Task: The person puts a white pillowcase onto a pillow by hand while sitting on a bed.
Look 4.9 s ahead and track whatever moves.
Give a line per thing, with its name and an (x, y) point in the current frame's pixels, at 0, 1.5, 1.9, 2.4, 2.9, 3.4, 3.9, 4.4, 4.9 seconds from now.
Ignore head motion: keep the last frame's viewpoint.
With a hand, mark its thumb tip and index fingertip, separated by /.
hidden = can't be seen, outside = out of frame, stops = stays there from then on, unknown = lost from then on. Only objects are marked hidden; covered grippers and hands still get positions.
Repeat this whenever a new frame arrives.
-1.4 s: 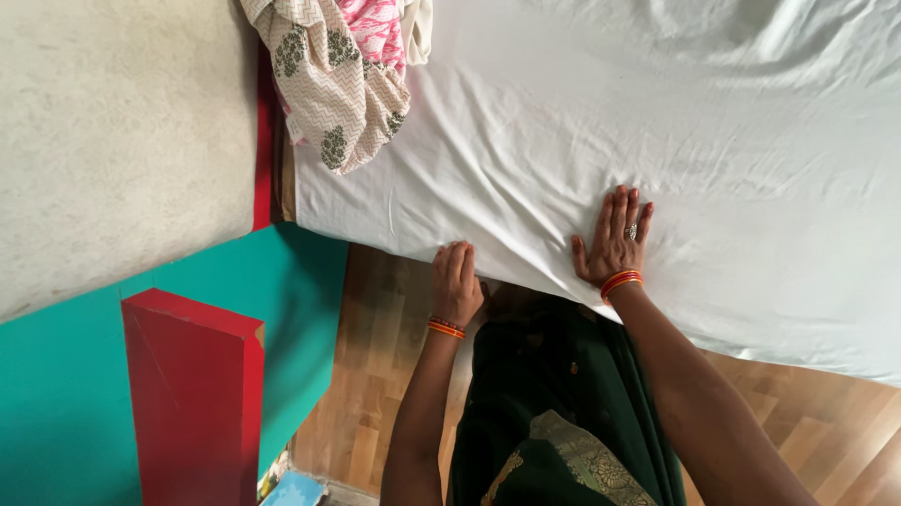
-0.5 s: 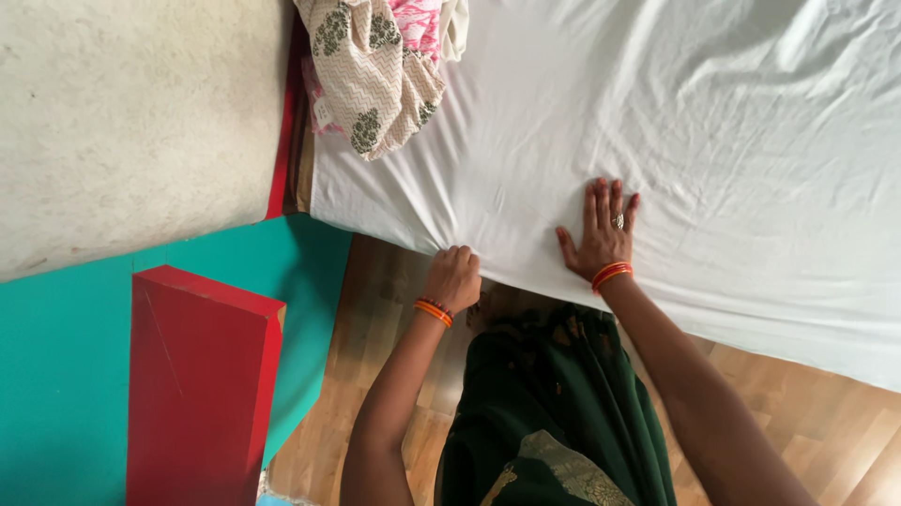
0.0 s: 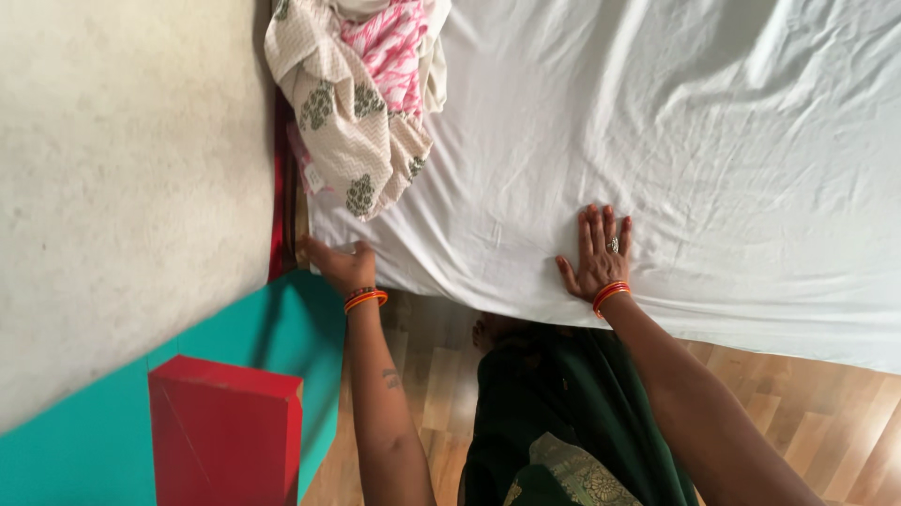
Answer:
left hand: (358, 240)/(302, 233) (627, 110)/(609, 66) (634, 96)/(608, 58) (608, 78)/(585, 40) (653, 14)/outside outside (708, 1)/outside (703, 10)/outside outside
right hand: (561, 258)/(589, 211) (613, 203)/(651, 168) (621, 202)/(650, 166) (782, 172)/(822, 144) (787, 163)/(826, 133) (799, 152)/(833, 126) (814, 170)/(860, 138) (762, 113)/(832, 101) (705, 132)/(743, 97)

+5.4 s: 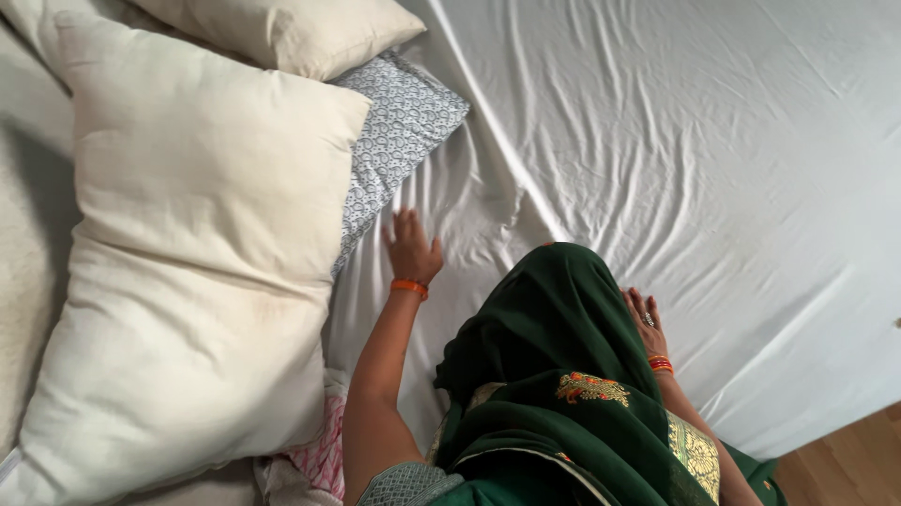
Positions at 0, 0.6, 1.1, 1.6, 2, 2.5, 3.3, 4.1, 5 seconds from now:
white pillowcase: (353, 436) (350, 424) (397, 203) (480, 153) (480, 153) (480, 153) (480, 153) (477, 175) (562, 311)
pink patterned cloth: (324, 453) (316, 485) (464, 280) (537, 206) stops
beige cloth with green motifs: (296, 486) (296, 486) (296, 486) (354, 475) (430, 296) (506, 106) stops
left hand: (435, 237)/(410, 209) (357, 490)/(358, 473) (415, 274)/(382, 259) (400, 464)/(393, 428) (416, 289)/(416, 284) (410, 431)/(415, 399) (405, 451)/(405, 445) (424, 176)/(443, 158) (643, 294)/(647, 251)
right hand: (610, 324)/(612, 289) (608, 308)/(607, 278) (605, 320)/(601, 289) (617, 318)/(609, 291) (611, 327)/(607, 302) (613, 323)/(611, 301) (594, 314)/(586, 294) (646, 328)/(647, 314) (723, 371)/(697, 352)

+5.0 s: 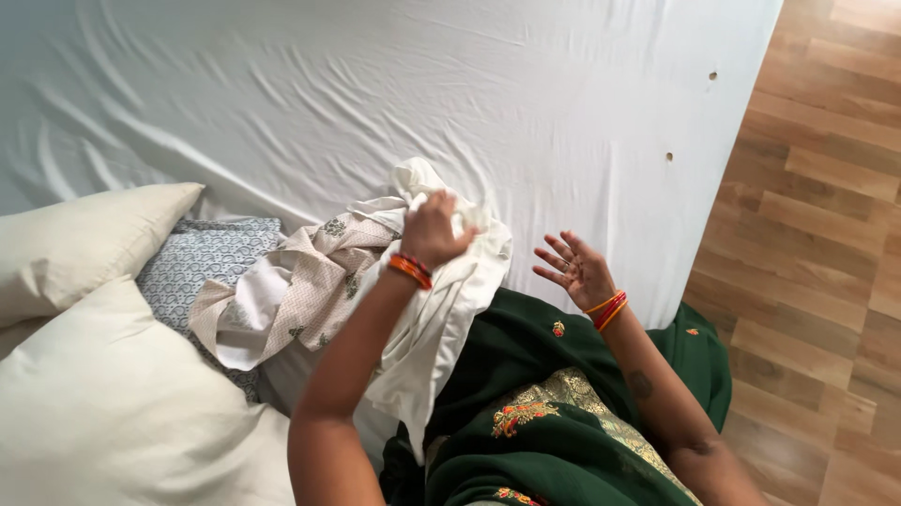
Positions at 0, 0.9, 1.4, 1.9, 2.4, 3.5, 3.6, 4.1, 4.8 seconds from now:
white pillowcase: (443, 288) (458, 297) (497, 258) (542, 188) (511, 137) (542, 175) (530, 180) (523, 183) (513, 213)
left hand: (473, 229)/(452, 200) (557, 379)/(561, 361) (445, 357)/(451, 332) (309, 199)/(306, 180) (607, 14)/(594, 20) (423, 180)/(428, 160) (394, 165)/(370, 151) (541, 333)/(542, 305) (478, 342)/(467, 306)
right hand: (571, 234)/(560, 236) (552, 232)/(551, 244) (691, 147)/(673, 147) (864, 41)/(828, 49) (688, 261)/(663, 255) (622, 299)/(591, 305) (566, 365)/(537, 351) (554, 309)/(539, 308) (596, 217)/(631, 212)

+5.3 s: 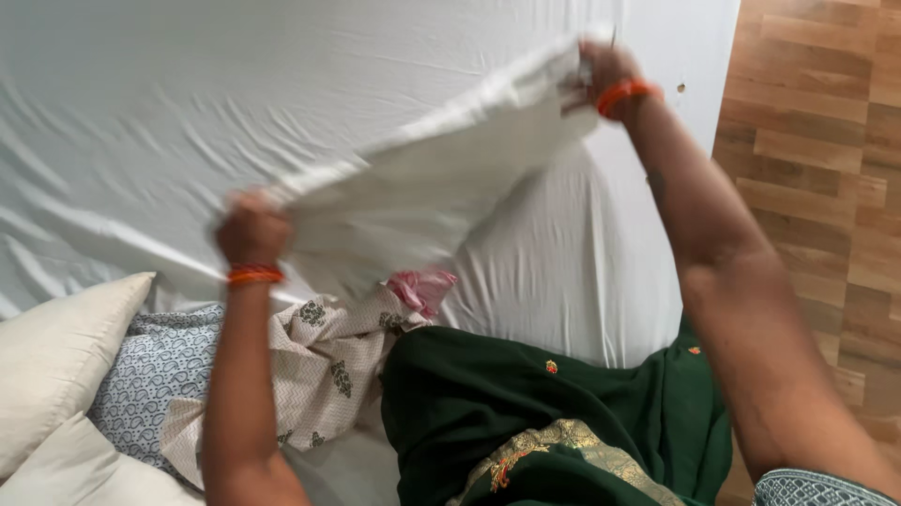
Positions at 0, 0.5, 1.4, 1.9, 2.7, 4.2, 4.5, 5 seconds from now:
white pillowcase: (429, 190) (456, 145) (572, 160) (572, 160) (572, 160) (572, 160) (572, 160) (586, 149)
pink patterned cloth: (420, 290) (420, 290) (420, 290) (255, 229) (302, 161) stops
beige cloth with green motifs: (310, 372) (310, 372) (287, 345) (232, 260) (244, 202) stops
cream pillow: (85, 475) (85, 475) (85, 475) (85, 475) outside (473, 432) (465, 403) (452, 367)
left hand: (273, 202)/(264, 215) (452, 305)/(450, 281) (373, 322)/(350, 273) (199, 257)/(119, 261) (112, 435)/(81, 441) (578, 344)/(578, 327) (481, 231)/(430, 222) (468, 189)/(432, 176)
right hand: (595, 50)/(591, 58) (733, 22)/(771, 10) (503, 280)/(481, 253) (505, 266)/(476, 249) (503, 279)/(479, 254) (561, 320)/(564, 291) (567, 291)/(578, 265) (583, 257)/(587, 247)

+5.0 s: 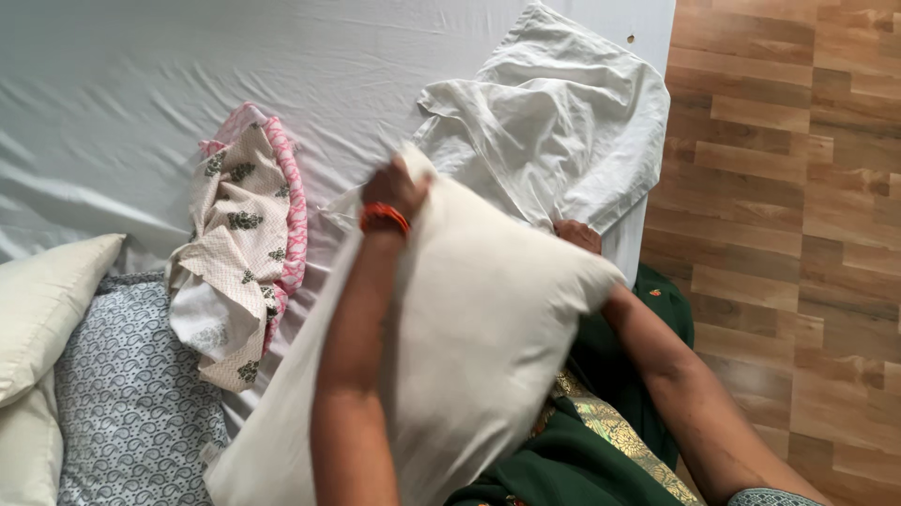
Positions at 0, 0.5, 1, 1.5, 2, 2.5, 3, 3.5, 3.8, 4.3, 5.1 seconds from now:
white pillowcase: (549, 134) (545, 118) (545, 112) (548, 107) (545, 113) (547, 102) (556, 106) (546, 113) (538, 111) (527, 116) (526, 127)
cream pillow: (422, 337) (380, 318) (343, 310) (345, 279) (352, 292) (360, 286) (371, 285) (369, 296) (357, 285) (332, 290) (343, 312)
left hand: (429, 167)/(394, 157) (452, 156)/(434, 164) (450, 159)/(444, 157) (394, 117)/(388, 125) (447, 135)/(435, 139) (465, 142)/(454, 145) (464, 141)/(453, 144) (450, 137)/(448, 136) (410, 119)/(398, 118) (397, 110)/(397, 103) (372, 137)/(370, 133)
right hand: (551, 234)/(555, 224) (575, 202)/(571, 205) (565, 217)/(560, 220) (583, 206)/(581, 214) (562, 192)/(565, 188) (521, 156)/(514, 139) (477, 128)/(483, 126) (416, 114)/(422, 117) (414, 137)/(418, 112) (448, 158)/(466, 153) (565, 239)/(563, 236)

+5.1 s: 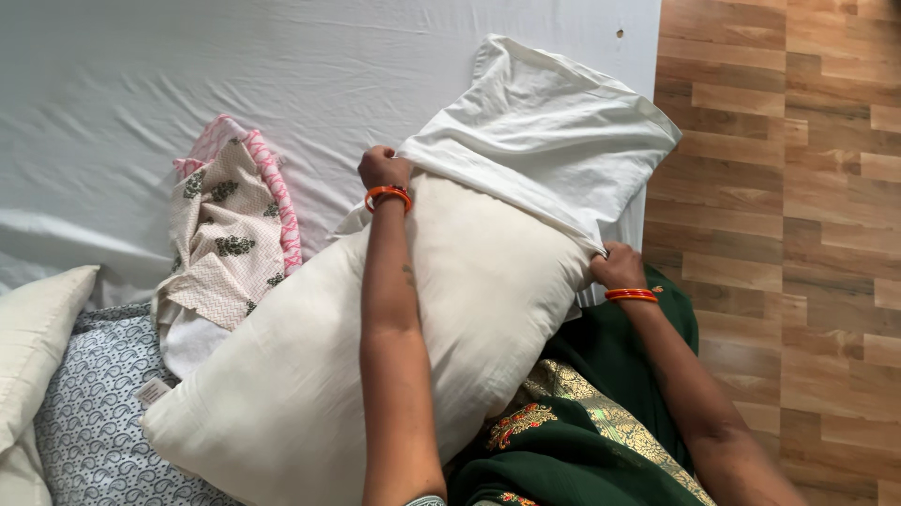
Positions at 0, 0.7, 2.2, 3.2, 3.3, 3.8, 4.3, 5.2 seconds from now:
white pillowcase: (549, 141) (559, 135) (559, 156) (562, 166) (552, 162) (547, 164) (549, 163) (560, 177)
cream pillow: (380, 344) (399, 328) (422, 368) (410, 357) (405, 355) (396, 354) (402, 353) (393, 366)
left hand: (396, 158)/(393, 153) (555, 313)/(572, 264) (511, 229)/(474, 211) (464, 204)/(453, 200) (448, 197)/(437, 198) (442, 196)/(430, 197) (445, 195)/(431, 198) (464, 195)/(465, 184)
right hand: (600, 255)/(596, 252) (615, 228)/(619, 220) (531, 177)/(548, 128) (496, 190)/(504, 144) (520, 198)/(531, 167) (562, 206)/(564, 194) (547, 188)/(544, 190) (518, 223)/(518, 214)

